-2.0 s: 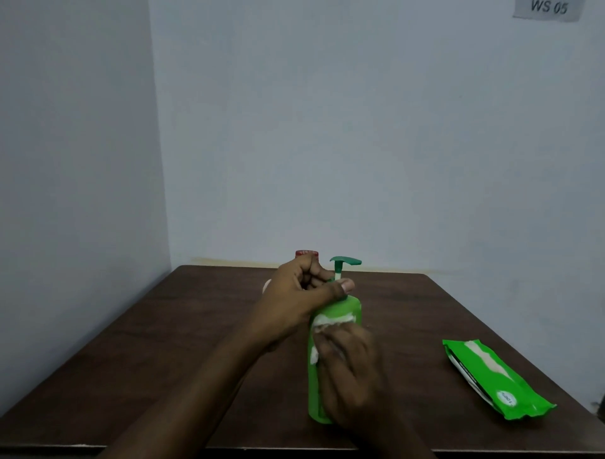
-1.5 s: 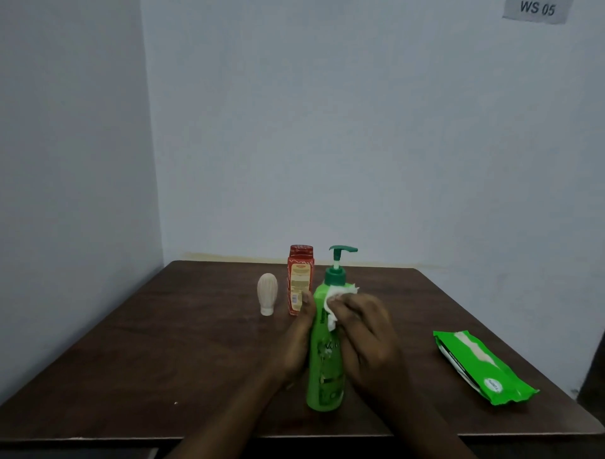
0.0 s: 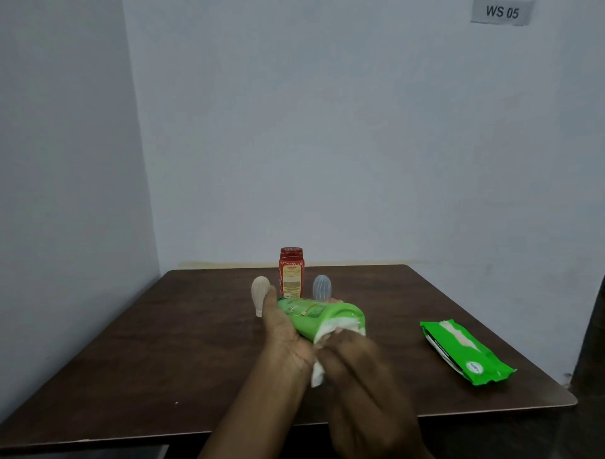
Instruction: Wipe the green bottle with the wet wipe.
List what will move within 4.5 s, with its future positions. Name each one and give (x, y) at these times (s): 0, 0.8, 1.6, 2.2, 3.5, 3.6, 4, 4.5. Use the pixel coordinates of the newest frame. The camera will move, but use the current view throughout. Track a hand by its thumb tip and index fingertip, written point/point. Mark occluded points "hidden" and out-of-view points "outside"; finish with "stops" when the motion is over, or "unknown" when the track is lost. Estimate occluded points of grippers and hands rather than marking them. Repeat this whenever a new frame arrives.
green pump bottle: (318, 316) (321, 313) (311, 308) (319, 335) (318, 324) stops
white wet wipe: (331, 333) (343, 321) (388, 326) (336, 290) (327, 306) (350, 286) (321, 268) (321, 268)
left hand: (282, 273)/(318, 292) (282, 275)/(313, 292) (319, 282)/(329, 284) (335, 310)/(335, 305) (342, 317)/(314, 290) (347, 315)/(312, 283) (342, 320)/(322, 288) (342, 320)/(318, 291)
right hand: (343, 359)/(332, 335) (358, 350)/(346, 325) (408, 328)/(393, 317) (340, 276)/(326, 278) (336, 303)/(330, 288) (354, 282)/(346, 270) (326, 266)/(309, 261) (319, 265)/(313, 263)

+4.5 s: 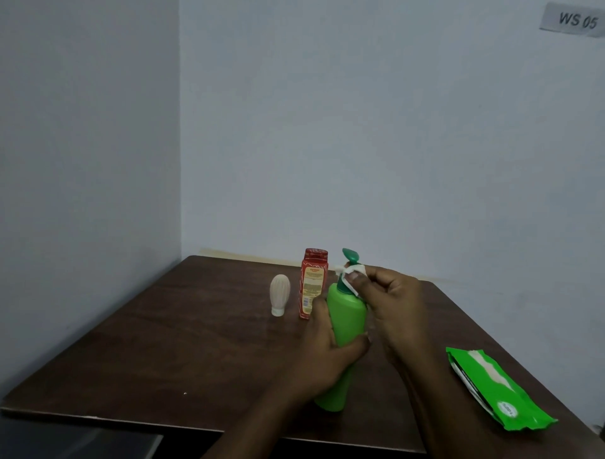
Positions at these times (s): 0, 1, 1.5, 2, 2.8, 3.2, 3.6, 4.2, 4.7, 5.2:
green pump bottle: (344, 337) (339, 334) (332, 335) (345, 341) (350, 349) (350, 348) (348, 348) (350, 330) (365, 330) (388, 340)
white wet wipe: (354, 276) (347, 324) (360, 323) (377, 321) (390, 290) (376, 287) (360, 280) (399, 367) (399, 374) (430, 313)
left hand: (368, 336)/(345, 300) (351, 337)/(333, 301) (342, 347)/(338, 314) (349, 359)/(348, 320) (350, 370)/(354, 323) (352, 368)/(354, 323) (352, 368)/(352, 321) (358, 380)/(348, 331) (367, 386)/(357, 319) (377, 334)/(389, 339)
right hand: (352, 273)/(345, 270) (362, 340)/(352, 316) unknown

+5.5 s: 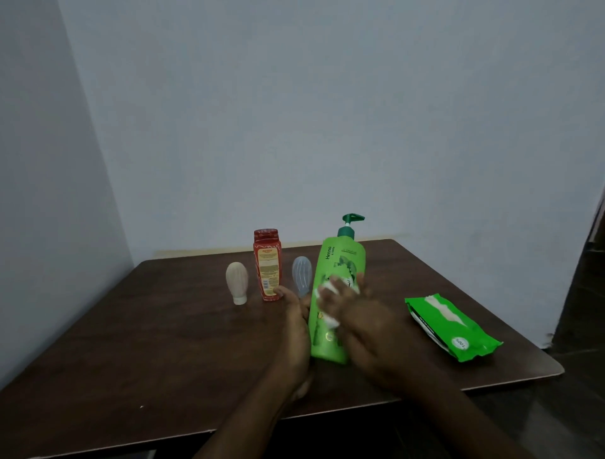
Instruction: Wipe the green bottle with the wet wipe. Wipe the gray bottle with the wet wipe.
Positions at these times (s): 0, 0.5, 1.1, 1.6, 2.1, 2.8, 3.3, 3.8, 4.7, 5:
green pump bottle: (337, 293) (334, 291) (335, 271) (335, 261) (335, 254) stops
white wet wipe: (330, 301) (335, 329) (375, 338) (372, 344) (372, 346) (372, 344) (368, 332) (369, 333) (283, 349) (281, 349)
small gray ribbed bottle: (302, 275) (302, 275) (302, 275) (302, 275) (302, 275) (302, 275) (301, 275) (304, 290) (279, 362) (267, 370)
left hand: (285, 286)/(342, 293) (313, 284)/(345, 286) (339, 295)/(331, 273) (339, 300)/(329, 282) (336, 289)/(329, 276) (324, 300)/(322, 291) (311, 293)/(298, 293) (310, 316)/(296, 310) (282, 386)/(272, 371) (281, 389)/(269, 369)
right hand: (339, 331)/(317, 305) (344, 344)/(327, 316) (373, 319)/(368, 334) (374, 326)/(364, 338) (373, 329)/(361, 338) (373, 325)/(366, 337) (374, 321)/(366, 316) (372, 320)/(367, 317) (293, 385)/(277, 365) (297, 372)/(280, 357)

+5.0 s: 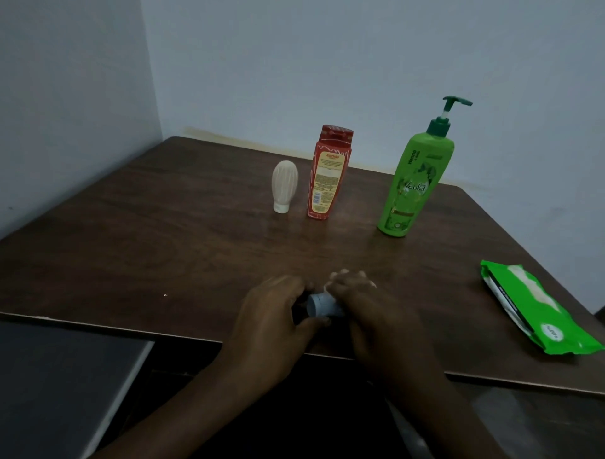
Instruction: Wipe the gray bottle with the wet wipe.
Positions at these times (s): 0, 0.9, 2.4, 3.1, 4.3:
white wet wipe: (337, 278) (351, 272) (364, 282) (361, 283) (335, 281)
small gray ribbed bottle: (331, 302) (341, 300) (344, 291) (343, 291) (326, 283)
left hand: (329, 321)/(319, 296) (329, 319)/(324, 291) (327, 308)/(327, 281) (327, 304)/(327, 282) (330, 288)/(324, 281)
right hand: (353, 309)/(331, 285) (362, 297)/(344, 277) (373, 297)/(355, 273) (370, 291)/(355, 271) (349, 297)/(330, 279)

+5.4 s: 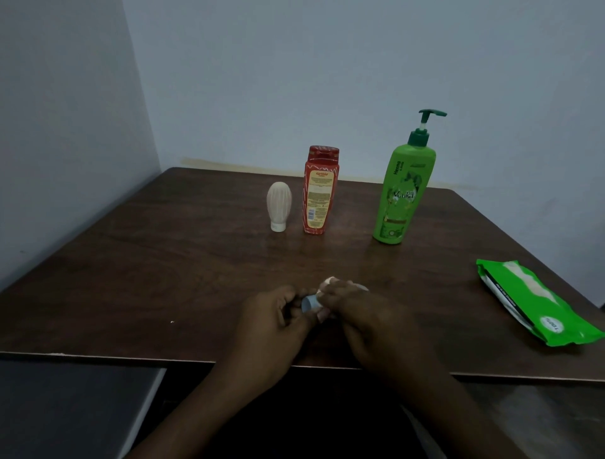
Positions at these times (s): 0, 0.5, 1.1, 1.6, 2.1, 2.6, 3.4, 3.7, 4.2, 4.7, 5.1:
white wet wipe: (327, 286) (357, 290) (340, 293) (351, 292) (329, 303) (349, 298) (336, 307) (362, 298) (339, 305) (383, 300) (323, 302)
small gray ribbed bottle: (319, 302) (336, 303) (323, 301) (331, 303) (317, 303) (331, 307) (317, 312) (329, 310) (318, 313) (334, 310) (319, 316)
left hand: (325, 307)/(317, 310) (324, 306)/(322, 307) (313, 318)/(317, 285) (322, 316)/(319, 297) (318, 309)/(316, 300) (322, 315)/(321, 293) (318, 331)/(306, 277) (314, 330)/(305, 276) (315, 331)/(308, 278) (312, 327)/(307, 279) (318, 334)/(311, 284)
right hand: (347, 311)/(326, 292) (369, 298)/(355, 278) (351, 315)/(334, 296) (358, 309)/(338, 289) (346, 322)/(324, 305) (354, 304)/(340, 288) (333, 313)/(327, 304) (351, 310)/(347, 297) (333, 313)/(327, 303) (373, 311)/(370, 300) (333, 310)/(324, 301)

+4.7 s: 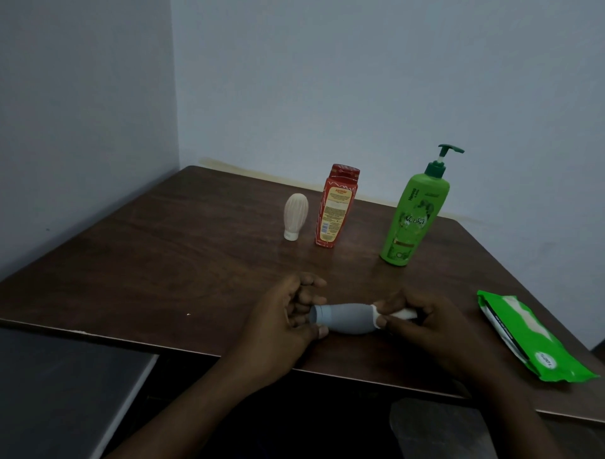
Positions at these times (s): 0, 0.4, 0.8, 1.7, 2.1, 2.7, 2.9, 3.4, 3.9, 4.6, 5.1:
white wet wipe: (392, 314) (337, 309) (384, 310) (338, 293) (363, 305) (359, 296) (338, 297) (338, 298) (350, 301) (342, 301) (347, 297)
small gray ribbed bottle: (346, 318) (331, 322) (344, 316) (330, 314) (340, 311) (341, 313) (330, 310) (329, 309) (340, 310) (336, 311) (343, 311)
left hand: (323, 332)/(324, 286) (329, 339)/(327, 292) (332, 333)/(328, 298) (327, 330)/(328, 304) (330, 322)/(331, 302) (331, 317)/(336, 300) (328, 326)/(333, 299) (336, 318)/(339, 308) (335, 318)/(336, 307) (335, 319)/(336, 302) (332, 314)/(335, 302)
right hand: (381, 324)/(380, 313) (346, 318)/(338, 308) (371, 311)/(374, 309) (344, 313)/(336, 301) (363, 312)/(360, 310) (363, 310)/(358, 307) (348, 318)/(343, 314) (347, 318)/(342, 315) (359, 316)/(353, 309) (356, 318)/(346, 306) (366, 311)/(356, 300)

